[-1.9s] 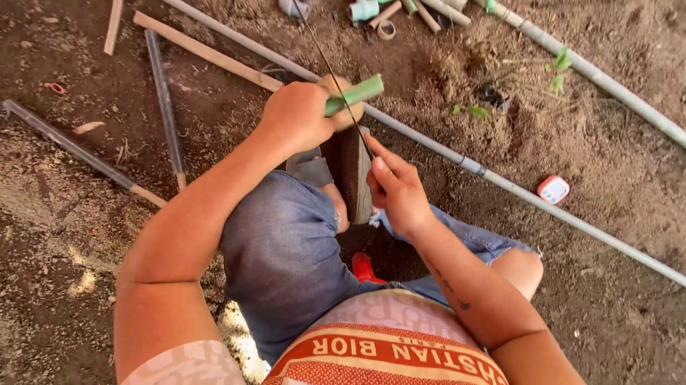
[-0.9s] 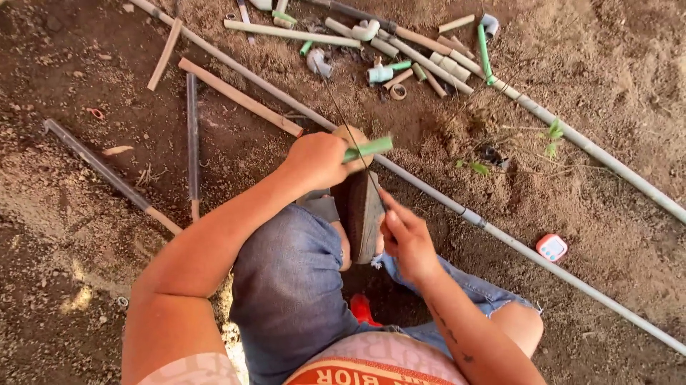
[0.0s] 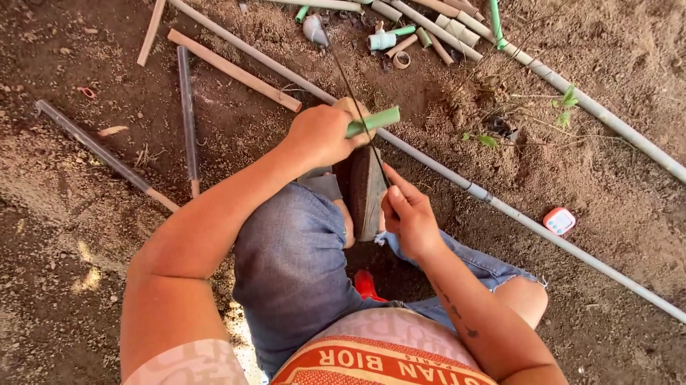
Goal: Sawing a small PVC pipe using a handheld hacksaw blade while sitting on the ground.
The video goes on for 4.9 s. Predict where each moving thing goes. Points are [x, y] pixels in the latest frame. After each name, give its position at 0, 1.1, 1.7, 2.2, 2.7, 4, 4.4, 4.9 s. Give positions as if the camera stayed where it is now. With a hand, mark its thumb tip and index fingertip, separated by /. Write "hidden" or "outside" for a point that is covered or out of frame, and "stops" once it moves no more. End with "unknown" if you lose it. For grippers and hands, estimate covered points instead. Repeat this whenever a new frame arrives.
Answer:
short green PVC pipe: [372, 122] [376, 135] [354, 99] [366, 122] [364, 109] [351, 109] [349, 105] [349, 119]
dark hacksaw blade: [359, 115] [372, 148] [360, 140] [365, 151] [368, 150] [353, 133] [358, 146] [353, 143]
left hand: [364, 140]/[342, 136] [364, 150]/[346, 147] [348, 120]/[330, 114] [357, 143]/[341, 133] [357, 130]/[344, 119] [341, 128]/[325, 126] [340, 123]/[324, 121] [335, 138]/[319, 131]
right hand: [395, 189]/[388, 166] [394, 187]/[386, 163] [388, 194]/[380, 170] [386, 189]/[378, 165] [386, 185]/[377, 163] [387, 207]/[380, 185] [386, 203]/[378, 181] [379, 189]/[372, 169]

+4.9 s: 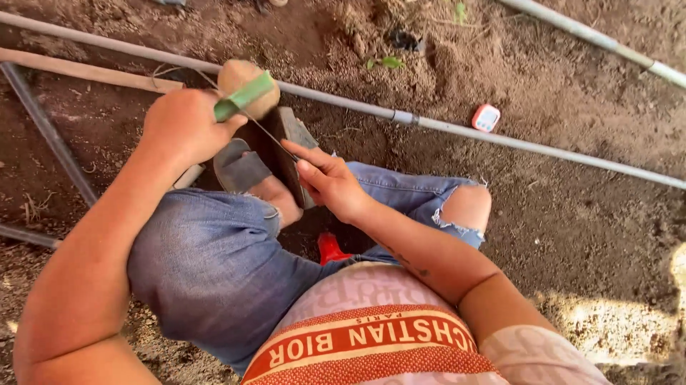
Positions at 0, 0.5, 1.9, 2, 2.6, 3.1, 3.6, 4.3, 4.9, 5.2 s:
short green PVC pipe: [243, 96] [235, 76] [224, 72] [248, 89] [234, 86] [231, 79] [253, 76] [248, 89] [232, 70] [257, 83]
dark hacksaw blade: [255, 122] [269, 131] [254, 116] [236, 94] [246, 111] [269, 122] [235, 68] [241, 95] [269, 122] [236, 77]
left hand: [235, 123]/[216, 121] [232, 102]/[215, 115] [223, 101]/[211, 102] [242, 114]/[224, 123] [231, 113]/[215, 121] [230, 104]/[215, 104] [241, 105]/[230, 105] [236, 112]/[225, 115] [235, 98]/[222, 96] [252, 113]/[234, 114]
right hand: [303, 162]/[289, 143] [296, 159]/[281, 137] [310, 165]/[293, 146] [305, 155]/[289, 135] [315, 169]/[297, 149] [326, 168]/[308, 149] [318, 150]/[303, 128] [326, 163]/[310, 144] [312, 162]/[298, 142] [313, 153]/[298, 130]

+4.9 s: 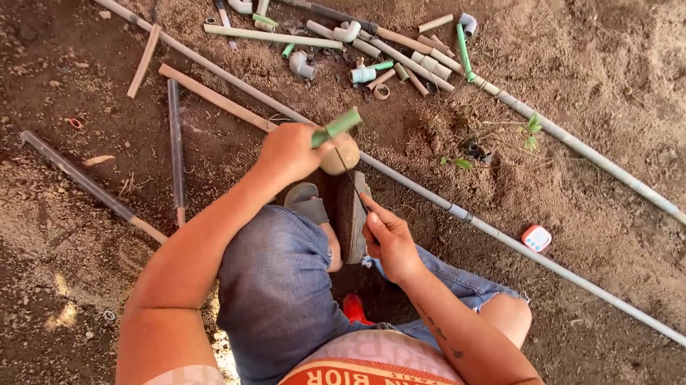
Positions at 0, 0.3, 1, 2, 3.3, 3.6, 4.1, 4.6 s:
short green PVC pipe: [336, 127] [351, 141] [354, 153] [349, 157] [331, 130] [339, 129] [343, 136] [351, 124]
dark hacksaw blade: [347, 172] [336, 133] [339, 137] [348, 171] [341, 169] [347, 172] [366, 184] [360, 145]
left hand: [331, 147]/[319, 143] [340, 162]/[323, 158] [342, 170]/[327, 161] [336, 170]/[319, 169] [323, 152]/[309, 150] [327, 151]/[313, 147] [336, 153]/[323, 139] [333, 136]/[329, 155]
right hand: [372, 215]/[365, 194] [375, 207]/[367, 185] [374, 209]/[367, 188] [371, 212]/[364, 190] [367, 218]/[359, 195] [365, 207]/[358, 183] [385, 218]/[375, 197] [390, 232]/[385, 203]

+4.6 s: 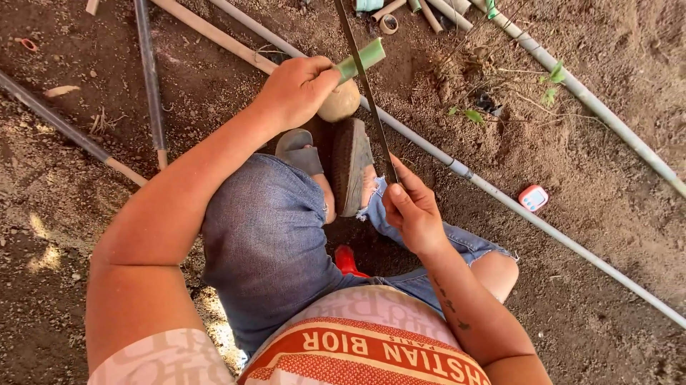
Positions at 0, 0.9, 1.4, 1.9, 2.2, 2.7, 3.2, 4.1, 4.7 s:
short green PVC pipe: [359, 61] [353, 77] [359, 78] [360, 81] [370, 92] [366, 80] [350, 64] [325, 56] [335, 72]
dark hacksaw blade: [367, 88] [365, 128] [364, 131] [364, 119] [365, 114] [353, 78] [345, 82] [334, 86] [325, 73]
left hand: [337, 75]/[331, 98] [329, 100]/[332, 96] [343, 96]/[335, 90] [348, 98]/[333, 94] [356, 103]/[344, 103] [358, 101]/[338, 98] [327, 87]/[321, 76] [315, 78]/[300, 80] [315, 92]/[311, 92]
right hand: [393, 189]/[390, 157] [400, 201]/[393, 178] [385, 175]/[378, 153] [391, 169]/[381, 150] [387, 156]/[376, 136] [390, 160]/[380, 140] [396, 177]/[385, 155] [382, 182]/[383, 145] [370, 171]/[373, 138]

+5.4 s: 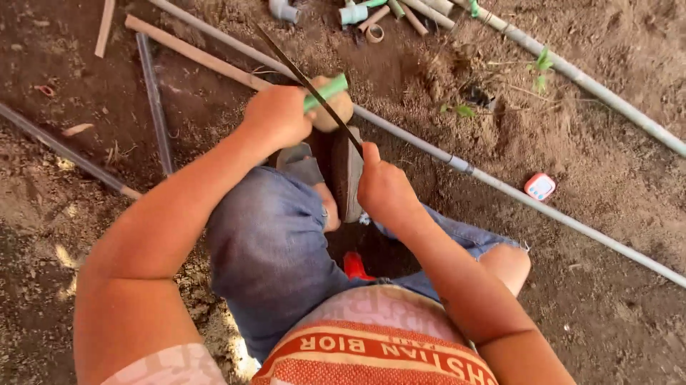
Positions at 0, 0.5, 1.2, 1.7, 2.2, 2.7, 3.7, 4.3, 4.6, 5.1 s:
short green PVC pipe: [325, 92] [338, 87] [324, 80] [328, 78] [334, 81] [336, 88] [330, 85] [327, 84] [336, 84] [352, 77]
dark hacksaw blade: [311, 88] [319, 75] [315, 84] [321, 85] [320, 76] [332, 99] [331, 107] [334, 95] [337, 101] [357, 98]
left hand: [306, 115]/[298, 114] [318, 111]/[305, 110] [307, 102]/[303, 107] [310, 102]/[301, 105] [323, 99]/[313, 105] [323, 112]/[315, 111] [319, 112]/[306, 104] [318, 109]/[306, 100] [326, 106]/[316, 104] [334, 100]/[325, 104]
right hand: [369, 177]/[370, 152] [363, 159]/[363, 132] [361, 184]/[363, 154] [370, 182]/[374, 158] [369, 165]/[364, 131] [375, 167]/[366, 141] [382, 189]/[372, 164] [387, 186]/[379, 161] [390, 186]/[382, 161] [406, 181]/[395, 158]

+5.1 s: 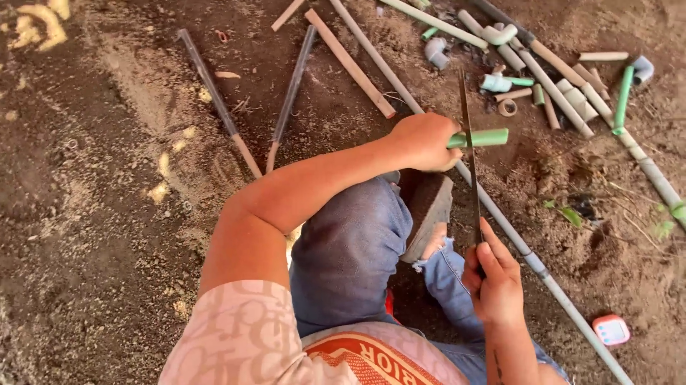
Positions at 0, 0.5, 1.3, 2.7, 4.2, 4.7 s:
short green PVC pipe: [477, 138] [457, 133] [455, 136] [465, 145] [448, 120] [441, 129]
dark hacksaw blade: [472, 156] [454, 168] [453, 160] [456, 162] [445, 160] [441, 168]
left hand: [452, 149]/[441, 150] [435, 148]/[427, 140] [432, 153]/[430, 140] [446, 162]/[431, 156] [429, 134]/[411, 134] [421, 137]/[418, 124]
right hand: [484, 248]/[481, 222] [470, 261]/[468, 227] [468, 261]/[463, 226] [461, 220]/[458, 194] [462, 259]/[458, 232] [453, 261]/[449, 229]

